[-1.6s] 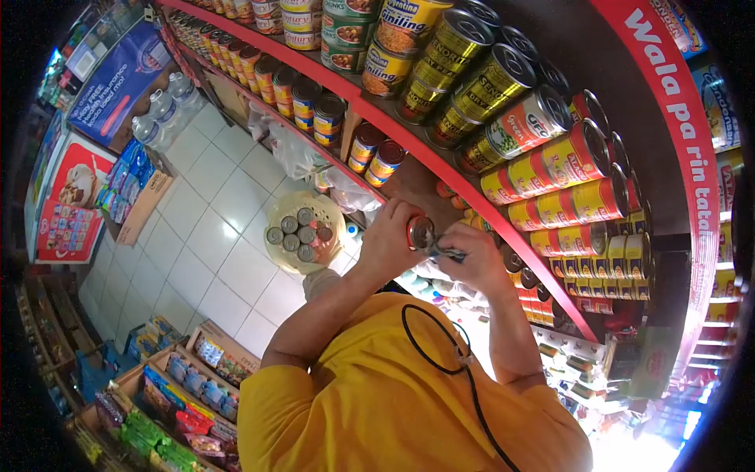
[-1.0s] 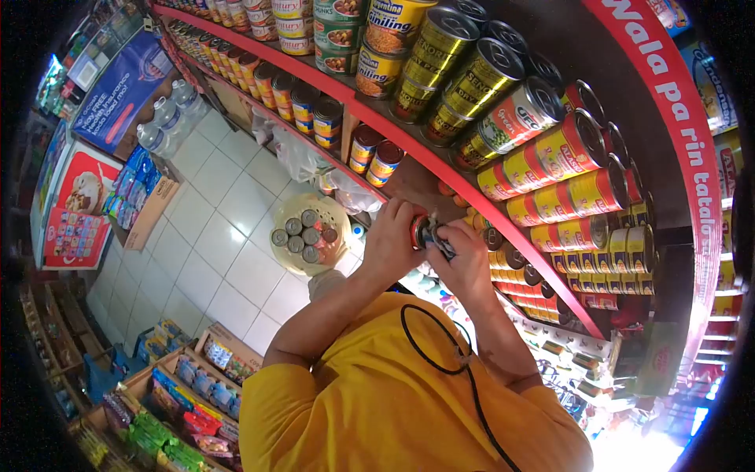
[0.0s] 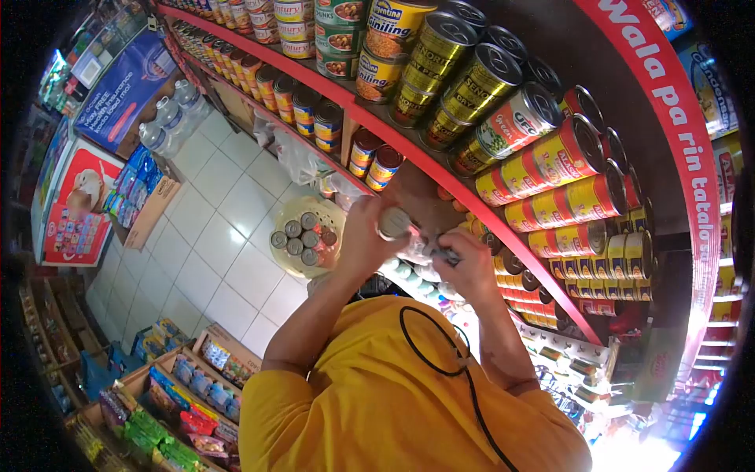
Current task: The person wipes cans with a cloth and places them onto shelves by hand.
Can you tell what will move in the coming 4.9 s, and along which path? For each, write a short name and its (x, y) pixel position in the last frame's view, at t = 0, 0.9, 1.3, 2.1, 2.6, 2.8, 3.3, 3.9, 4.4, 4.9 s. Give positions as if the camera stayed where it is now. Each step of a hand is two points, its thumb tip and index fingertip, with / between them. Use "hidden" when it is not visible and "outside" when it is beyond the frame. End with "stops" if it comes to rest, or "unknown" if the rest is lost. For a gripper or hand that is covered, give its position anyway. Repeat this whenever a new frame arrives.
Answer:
dark grey wiping cloth: (446, 254) (437, 263) (454, 293) (461, 309) (459, 309) (458, 306) (451, 303) (448, 302) (437, 242) (439, 244)
small red-labelled can: (395, 223) (344, 205) hidden hidden hidden hidden (326, 233) stops
left hand: (406, 233)/(394, 207) (347, 199)/(340, 181) (339, 231)/(340, 229) (346, 245)/(340, 240) (338, 242)/(337, 239) (344, 238)/(343, 232) (446, 215)/(440, 198) (462, 207)/(458, 186) (424, 237)/(423, 211) (422, 245)/(421, 218)
right hand: (435, 256)/(439, 243) (428, 270)/(432, 262) (443, 296)/(449, 290) (454, 313)/(457, 307) (453, 311)/(456, 307) (450, 310)/(456, 304) (445, 304)/(448, 297) (441, 306)/(445, 300) (435, 252)/(439, 240) (437, 250)/(443, 241)

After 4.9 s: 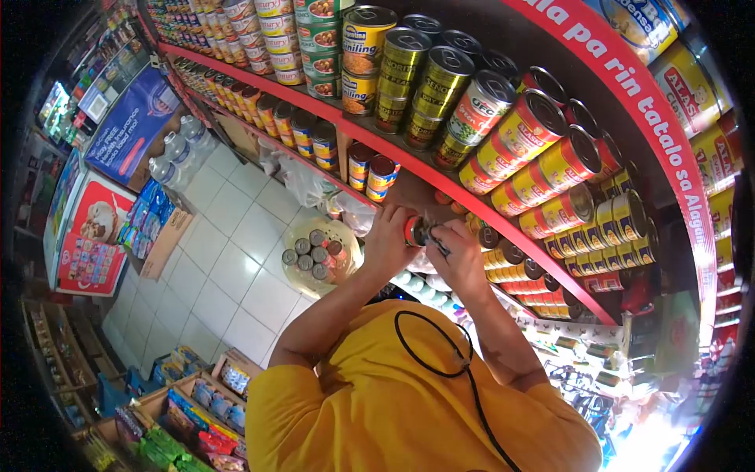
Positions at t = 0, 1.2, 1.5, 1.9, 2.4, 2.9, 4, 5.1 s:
dark grey wiping cloth: (433, 237) (421, 237) (428, 237) (420, 236) (422, 236) (443, 229) (418, 236) (413, 243)
small red-labelled can: (414, 231) (405, 229) (407, 234) (405, 230) (408, 226) (414, 230) (409, 231) (382, 231)
left hand: (419, 242)/(415, 216) (409, 238)/(403, 213) (409, 243)/(405, 216) (410, 234)/(402, 212) (415, 233)/(407, 208) (419, 241)/(411, 213) (421, 238)/(417, 209) (375, 222)/(389, 215)
right hand: (431, 243)/(436, 233) (418, 249)/(422, 238) (423, 241)/(430, 231) (416, 244)/(422, 235) (415, 242)/(422, 233) (434, 236)/(440, 225) (418, 246)/(423, 234) (407, 252)/(412, 237)

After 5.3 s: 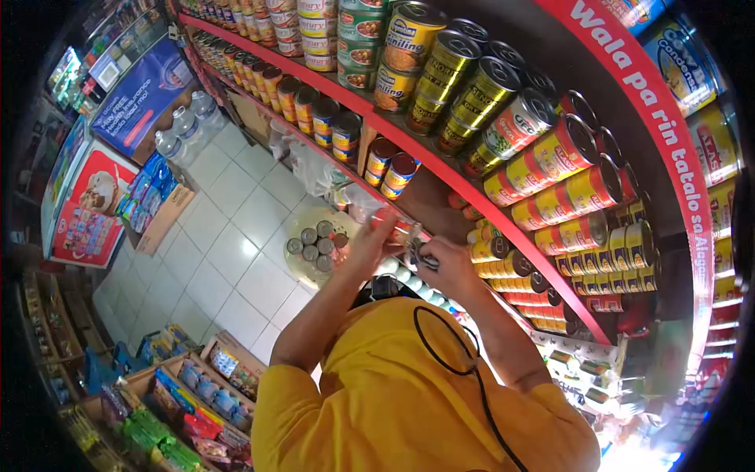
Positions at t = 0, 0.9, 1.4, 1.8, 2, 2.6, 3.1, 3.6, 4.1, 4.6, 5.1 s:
dark grey wiping cloth: (421, 255) (454, 283) (460, 285) (456, 284) (453, 284) (458, 296) (468, 277) (456, 237) (459, 238) (442, 242) (444, 246)
small red-labelled can: (392, 229) hidden hidden hidden hidden (340, 236) stops
small red-labelled can: hidden hidden hidden hidden hidden hidden (445, 220) (440, 230) (433, 234) (428, 237) (430, 243)
left hand: (386, 215)/(392, 212) (351, 227)/(348, 227) (351, 241)/(349, 234) (353, 242)/(351, 236) (354, 235)/(351, 229) (473, 207)/(468, 188) (449, 232)/(447, 203) (445, 241)/(446, 211) (439, 246)/(437, 215) (432, 248)/(430, 219) (435, 258)/(434, 227)
right hand: (422, 266)/(428, 253) (450, 286)/(454, 277) (456, 289)/(460, 281) (451, 288)/(455, 281) (448, 288)/(452, 279) (451, 300)/(456, 292) (462, 279)/(467, 268) (452, 246)/(456, 233) (451, 242)/(457, 232) (439, 250)/(441, 238) (441, 250)/(445, 239)

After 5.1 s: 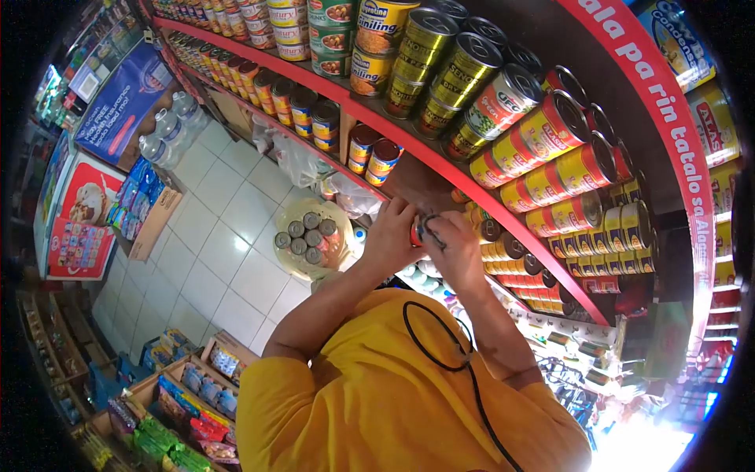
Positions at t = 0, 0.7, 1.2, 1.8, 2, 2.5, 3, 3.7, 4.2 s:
dark grey wiping cloth: (432, 232) (434, 234) (434, 234) (431, 243) (427, 237) (423, 222) (425, 245) (465, 278) (466, 274)
small red-labelled can: (418, 230) (414, 225) (412, 227) (412, 233) (409, 230) (395, 223) (393, 241) (327, 252) (332, 251)
left hand: (423, 245)/(421, 213) (421, 235)/(417, 203) (423, 238)/(417, 207) (421, 239)/(416, 211) (414, 238)/(413, 210) (377, 204)/(399, 208) (384, 223)/(383, 220) (346, 251)/(341, 247) (368, 252)/(364, 250)
right hand: (428, 237)/(432, 226) (430, 249)/(432, 233) (432, 243)/(435, 229) (426, 249)/(431, 236) (422, 249)/(423, 240) (419, 229)/(425, 218) (421, 254)/(426, 246) (458, 283)/(463, 279) (457, 280)/(462, 276)

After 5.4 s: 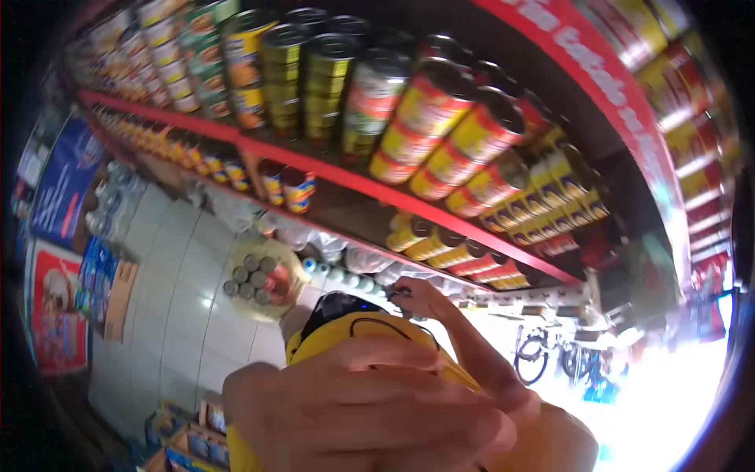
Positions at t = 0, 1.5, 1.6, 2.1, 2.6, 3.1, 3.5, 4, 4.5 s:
dark grey wiping cloth: (400, 294) (405, 300) (403, 301) (390, 287) (362, 253) (366, 251) (363, 243) (369, 238) (374, 243)
small red-labelled can: hidden hidden hidden (348, 221) (351, 251) (350, 252) (353, 248) stops
left hand: outside/(539, 461) (398, 204)/(396, 189) (398, 202)/(394, 183) (357, 213)/(350, 202) (365, 259)/(354, 230) (364, 263)/(351, 234) (362, 257)/(349, 230) (360, 252)/(351, 222) (360, 258)/(351, 226)
right hand: (392, 300)/(394, 296) (401, 307)/(403, 299) (397, 310)/(400, 301) (386, 296)/(388, 284) (364, 264)/(365, 251) (369, 261)/(371, 245) (363, 254)/(366, 239) (366, 244)/(369, 231) (372, 250)/(374, 235)

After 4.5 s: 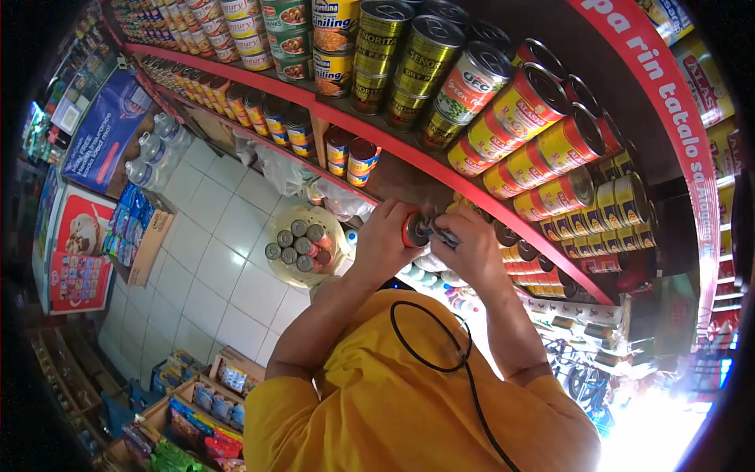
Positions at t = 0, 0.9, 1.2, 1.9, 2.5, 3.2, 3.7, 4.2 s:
dark grey wiping cloth: (439, 231) (425, 234) (416, 237) (422, 249) (427, 250) (415, 250) (361, 230) (266, 208)
small red-labelled can: (415, 230) (411, 239) (398, 239) (377, 238) (279, 291) (294, 273) (276, 269) (276, 269)
left hand: (420, 243)/(418, 210) (419, 242)/(415, 215) (408, 243)/(401, 215) (385, 246)/(382, 217) (275, 280)/(265, 284) (306, 267)/(288, 273) (275, 266)/(264, 258) (268, 209)/(261, 197)
right hand: (436, 237)/(440, 224) (422, 237)/(428, 223) (412, 245)/(416, 232) (419, 259)/(422, 243) (422, 263)/(425, 249) (409, 264)/(414, 248) (356, 246)/(356, 221) (353, 251)/(345, 226)

